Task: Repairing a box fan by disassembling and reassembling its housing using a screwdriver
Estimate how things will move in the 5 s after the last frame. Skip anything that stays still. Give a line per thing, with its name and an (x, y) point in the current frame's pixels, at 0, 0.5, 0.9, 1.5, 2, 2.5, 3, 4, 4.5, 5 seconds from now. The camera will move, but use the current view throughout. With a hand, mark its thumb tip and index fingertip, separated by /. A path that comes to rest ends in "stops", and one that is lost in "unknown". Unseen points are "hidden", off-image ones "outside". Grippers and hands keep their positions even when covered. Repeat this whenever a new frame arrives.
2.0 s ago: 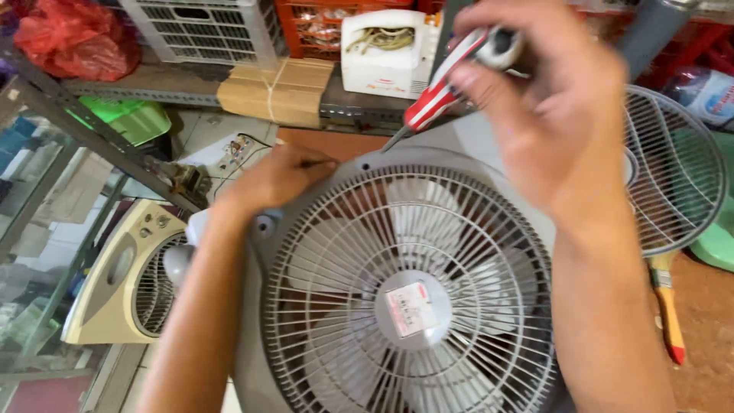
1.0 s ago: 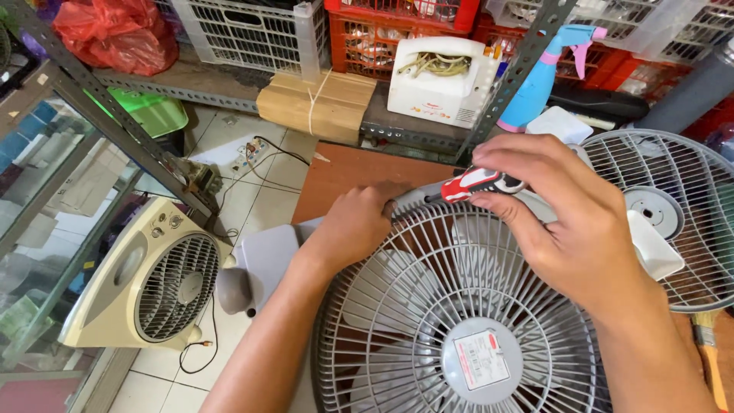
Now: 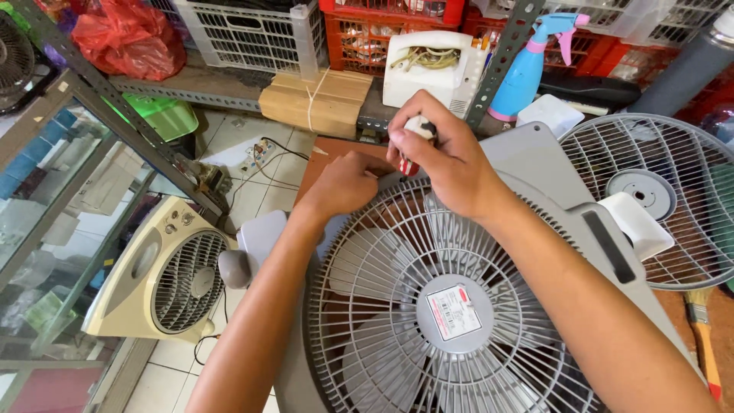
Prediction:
red, white and black screwdriver: (414, 143) (413, 138) (391, 130) (415, 141) (410, 143) (418, 147) (429, 142) (431, 142) (429, 143) (437, 144)
left hand: (372, 181)/(397, 174) (401, 175)/(395, 186) (385, 176)/(388, 183) (401, 177)/(406, 185) (393, 177)/(394, 192) (406, 180)/(397, 179) (423, 175)/(421, 160) (430, 174)/(412, 151) (431, 173)/(418, 157) (417, 175)/(412, 164)
right hand: (392, 132)/(392, 138) (390, 117)/(395, 135) (362, 126)/(375, 118) (400, 117)/(381, 91) (401, 128)/(379, 121) (398, 96)/(397, 126) (421, 130)/(414, 106) (418, 137)/(428, 108) (429, 136)/(428, 94) (429, 143)/(435, 109)

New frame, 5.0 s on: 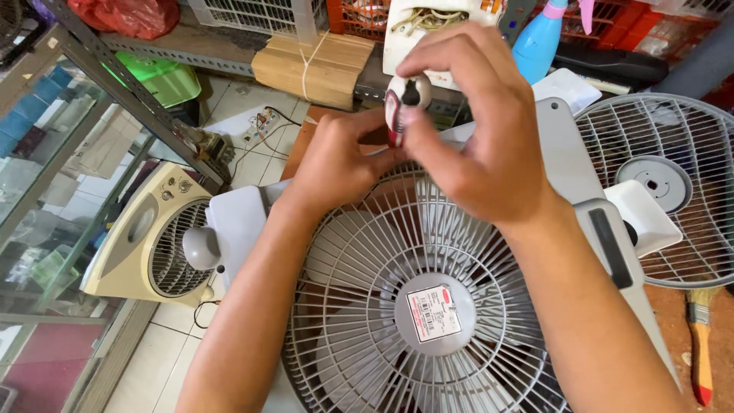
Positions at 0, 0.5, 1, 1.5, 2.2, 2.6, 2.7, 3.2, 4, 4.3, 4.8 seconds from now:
red, white and black screwdriver: (400, 112) (395, 105) (414, 102) (406, 106) (396, 127) (393, 109) (394, 105) (404, 116) (395, 118) (392, 111) (378, 106)
left hand: (397, 150)/(393, 138) (388, 144)/(375, 127) (366, 152)/(388, 144) (375, 155)/(401, 139) (382, 170)/(359, 165) (390, 154)/(380, 164) (392, 152)/(383, 162) (390, 154)/(378, 163) (404, 156)/(389, 155) (394, 154)/(381, 144) (388, 149)/(374, 134)
right hand: (390, 111)/(399, 71) (364, 130)/(394, 62) (395, 121)/(423, 96) (398, 133)/(408, 74) (371, 148)/(397, 116) (383, 124)/(380, 63) (389, 123)/(373, 63) (401, 131)/(380, 103) (372, 110)/(361, 66) (369, 117)/(358, 72) (370, 120)/(369, 70)

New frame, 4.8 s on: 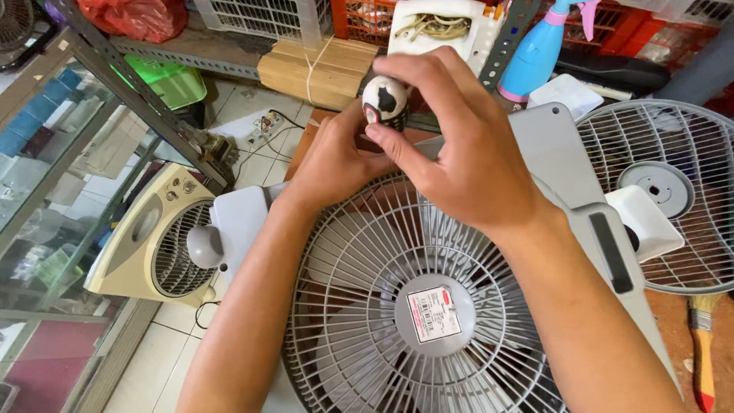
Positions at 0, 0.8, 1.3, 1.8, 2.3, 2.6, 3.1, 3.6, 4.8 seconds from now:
red, white and black screwdriver: (383, 109) (417, 104) (397, 117) (399, 116) (405, 107) (406, 109) (394, 119) (408, 113) (413, 113)
left hand: (391, 152)/(378, 136) (391, 159)/(403, 147) (389, 157)/(400, 147) (385, 159)/(399, 145) (386, 159)/(393, 150) (383, 161)/(389, 153) (381, 159)/(386, 160) (382, 162)/(391, 155) (394, 158)/(408, 149)
right hand: (374, 122)/(375, 74) (413, 106)/(415, 39) (389, 126)/(383, 71) (390, 128)/(385, 72) (401, 116)/(400, 54) (399, 115)/(401, 57) (386, 131)/(390, 79) (401, 120)/(408, 65) (414, 125)/(397, 77)

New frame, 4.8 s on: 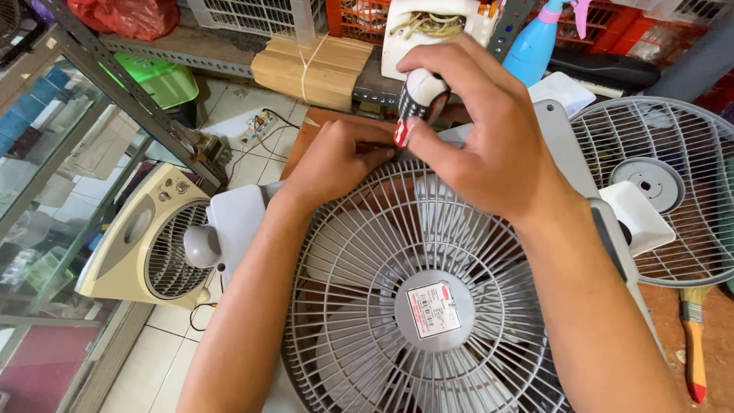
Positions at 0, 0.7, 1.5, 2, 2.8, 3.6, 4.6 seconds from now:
red, white and black screwdriver: (415, 108) (411, 110) (413, 108) (411, 105) (419, 105) (419, 90) (536, 79)
left hand: (394, 154)/(407, 145) (394, 159)/(402, 147) (397, 158)/(402, 153) (394, 160)/(405, 151) (393, 156)/(407, 148) (396, 150)/(402, 145) (392, 131)/(391, 110)
right hand: (416, 120)/(399, 71) (394, 99)/(407, 74) (405, 92)/(410, 50) (409, 83)/(405, 62) (424, 99)/(406, 70) (401, 87)/(419, 34) (609, 20)/outside

